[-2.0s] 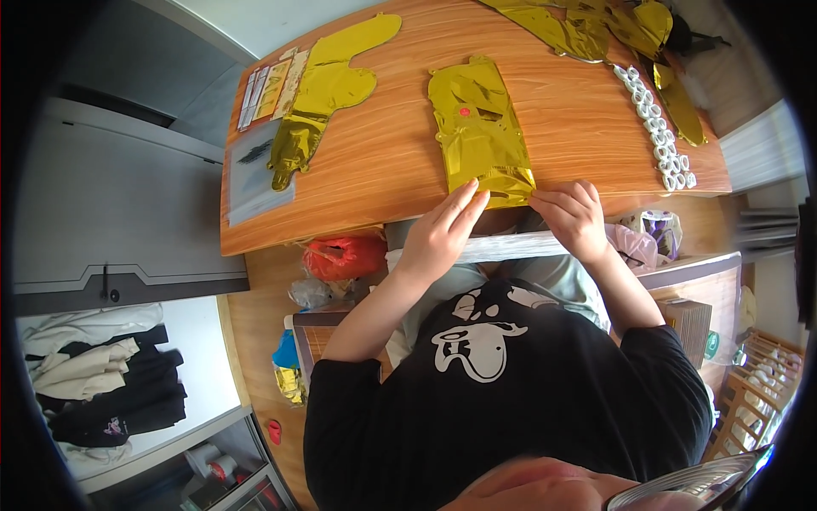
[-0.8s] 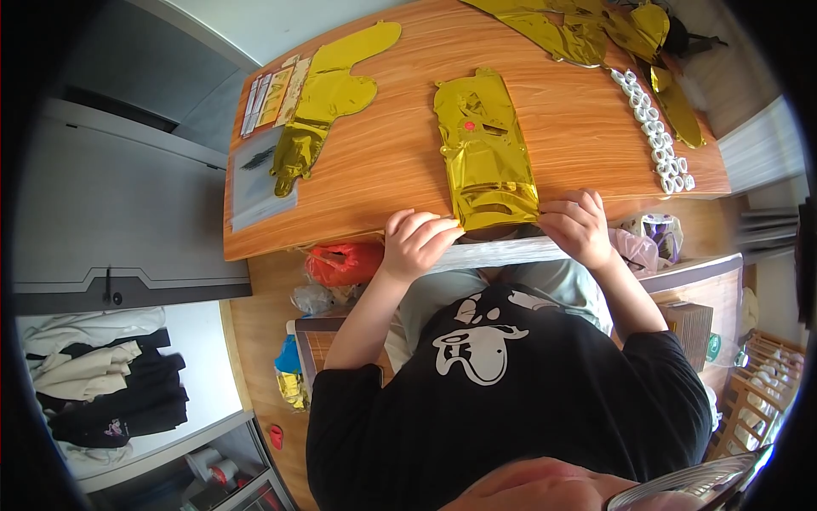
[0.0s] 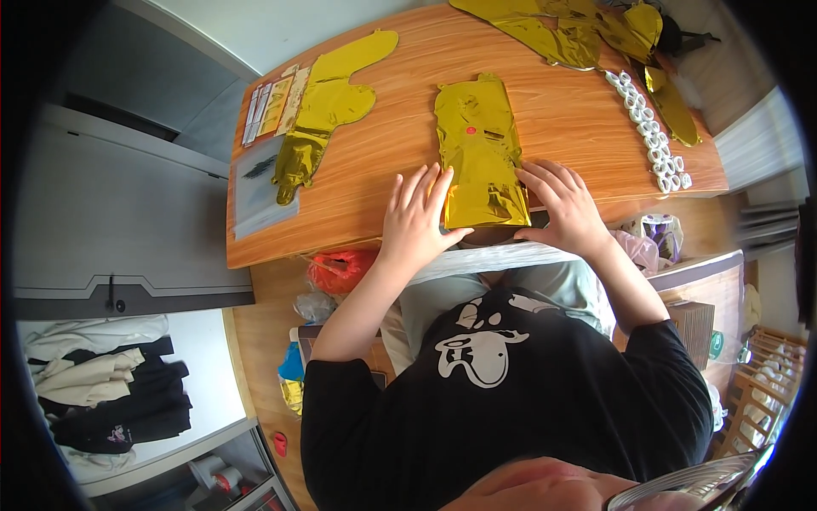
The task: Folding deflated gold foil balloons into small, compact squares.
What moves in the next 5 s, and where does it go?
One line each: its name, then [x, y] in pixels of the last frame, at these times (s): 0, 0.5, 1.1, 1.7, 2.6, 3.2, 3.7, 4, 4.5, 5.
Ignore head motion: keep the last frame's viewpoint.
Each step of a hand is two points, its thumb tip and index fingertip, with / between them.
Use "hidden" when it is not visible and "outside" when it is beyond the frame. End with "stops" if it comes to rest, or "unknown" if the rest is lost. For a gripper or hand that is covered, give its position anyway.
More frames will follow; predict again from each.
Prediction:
gold foil balloon with red sticker: [480, 153] [480, 153] [481, 166] [479, 168] [478, 166] [479, 164] [475, 133] stops
left hand: [465, 228]/[449, 170] [458, 227]/[456, 169] [450, 224]/[460, 185] [447, 219]/[457, 183] [446, 205]/[458, 179] [446, 204]/[458, 173] [449, 175]/[437, 151] [444, 167]/[415, 123] [466, 149]/[459, 107] [476, 166]/[470, 117]
right hand: [523, 232]/[522, 168] [523, 226]/[516, 165] [529, 216]/[514, 176] [534, 208]/[510, 176] [526, 192]/[511, 177] [523, 190]/[506, 176] [502, 155]/[510, 142] [497, 142]/[504, 118] [496, 143]/[500, 107] [511, 151]/[519, 113]

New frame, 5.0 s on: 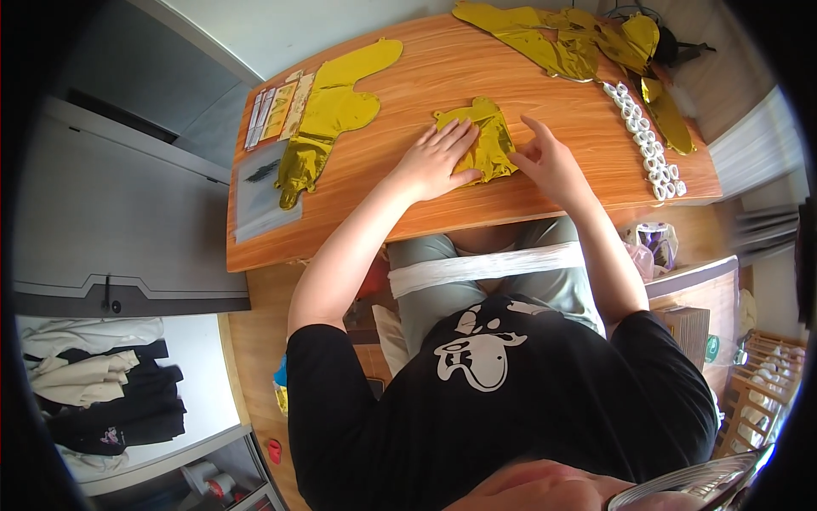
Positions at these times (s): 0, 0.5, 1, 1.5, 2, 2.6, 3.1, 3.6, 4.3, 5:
right hand: [512, 159]/[521, 123] [521, 170]/[524, 141] [521, 172]/[527, 151] [505, 168]/[495, 117] [508, 181]/[494, 123] [508, 182]/[493, 121] [509, 175]/[494, 122] [540, 177]/[526, 164] [546, 191]/[527, 172] [546, 189]/[533, 175]

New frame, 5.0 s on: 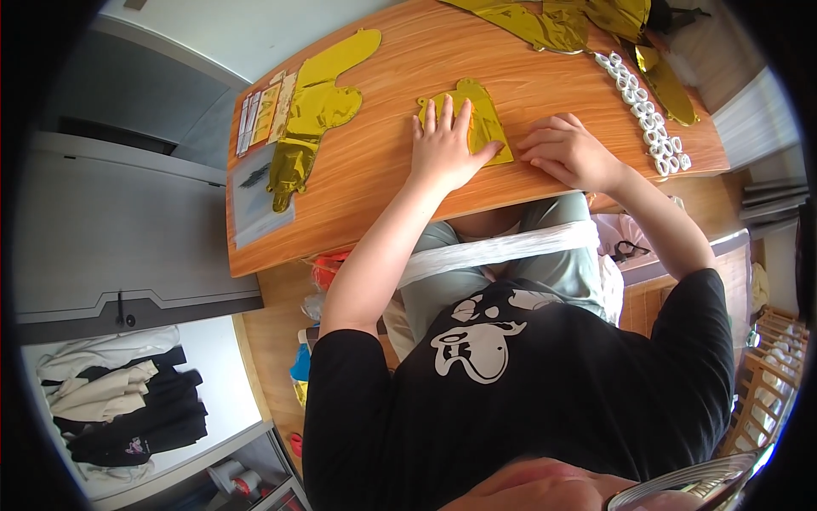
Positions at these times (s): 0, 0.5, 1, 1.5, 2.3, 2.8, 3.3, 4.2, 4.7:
right hand: [539, 170]/[525, 157] [529, 171]/[519, 160] [512, 159]/[517, 155] [515, 156]/[519, 146] [517, 118]/[502, 102] [517, 117]/[502, 102] [515, 116]/[502, 103] [504, 137]/[492, 111] [509, 142]/[494, 106]

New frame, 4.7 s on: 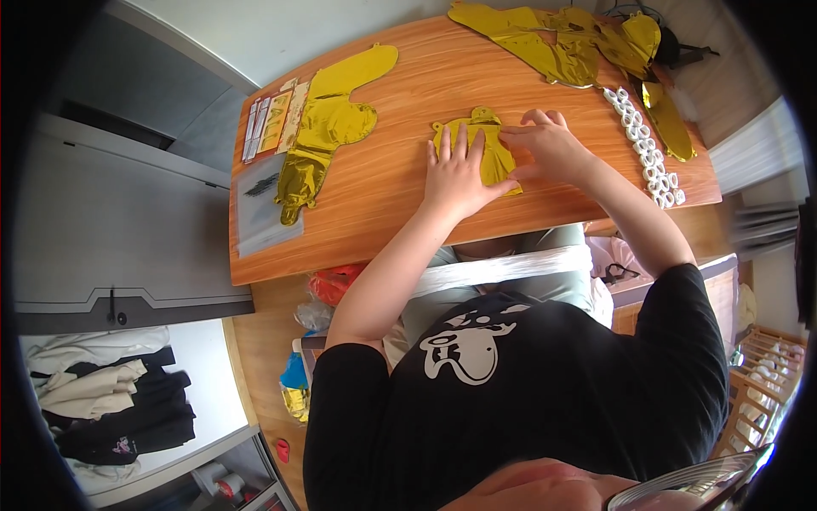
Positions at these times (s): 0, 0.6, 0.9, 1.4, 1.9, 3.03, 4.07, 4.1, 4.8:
gold foil balloon with red sticker: [479, 153] [478, 153] [477, 154] [480, 158] [477, 200] [485, 199] [496, 202] stops
left hand: [513, 186]/[479, 130] [512, 186]/[477, 129] [508, 173]/[475, 127] [474, 176]/[456, 128] [496, 265]/[500, 213] [472, 172]/[468, 135] [496, 184]/[499, 152] stops
right hand: [517, 172]/[505, 136] [516, 180]/[501, 134] [520, 189]/[500, 134] [525, 193]/[500, 133] [529, 241]/[503, 176] [513, 187]/[515, 151] [513, 166]/[504, 156] [512, 167]/[504, 157] [521, 170]/[509, 158]

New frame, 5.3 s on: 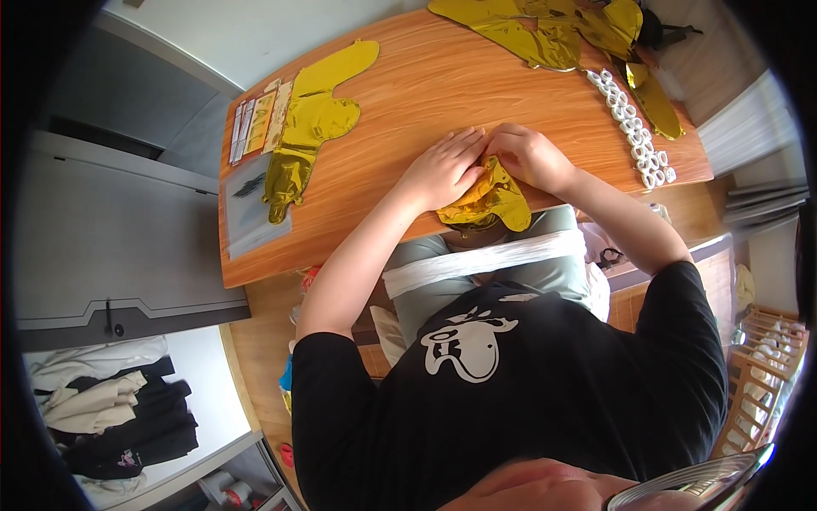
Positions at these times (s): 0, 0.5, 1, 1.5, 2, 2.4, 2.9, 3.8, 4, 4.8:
right hand: [503, 158]/[494, 152] [506, 166]/[493, 155] [503, 166]/[490, 156] [505, 159]/[492, 150] [510, 178]/[492, 164] [509, 176]/[494, 166] [515, 180]/[498, 167] [523, 188]/[509, 181] [521, 187]/[509, 180] [491, 173]/[482, 155]

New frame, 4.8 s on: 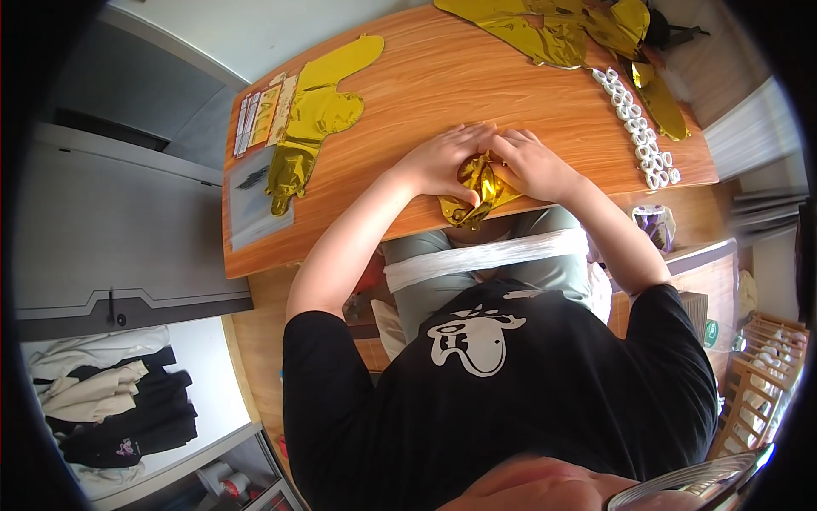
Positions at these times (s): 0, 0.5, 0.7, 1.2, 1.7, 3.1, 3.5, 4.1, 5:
gold foil balloon with red sticker: [480, 183] [477, 184] [477, 188] [481, 196] [482, 196] [485, 197] [487, 198] [485, 198] [483, 182]
left hand: [474, 205]/[494, 129] [460, 183]/[469, 158] [458, 198]/[466, 179] [473, 179]/[478, 153] [474, 187]/[487, 156] [476, 187]/[490, 154] [478, 188]/[489, 156] [477, 187]/[488, 156] [474, 163]/[486, 128]
right hand: [494, 170]/[485, 151] [490, 172]/[482, 154] [494, 179]/[489, 169] [499, 185]/[494, 173] [507, 208]/[514, 198] [518, 223]/[517, 207] [537, 235]/[526, 218] [524, 216]/[505, 206] [491, 168]/[489, 158]

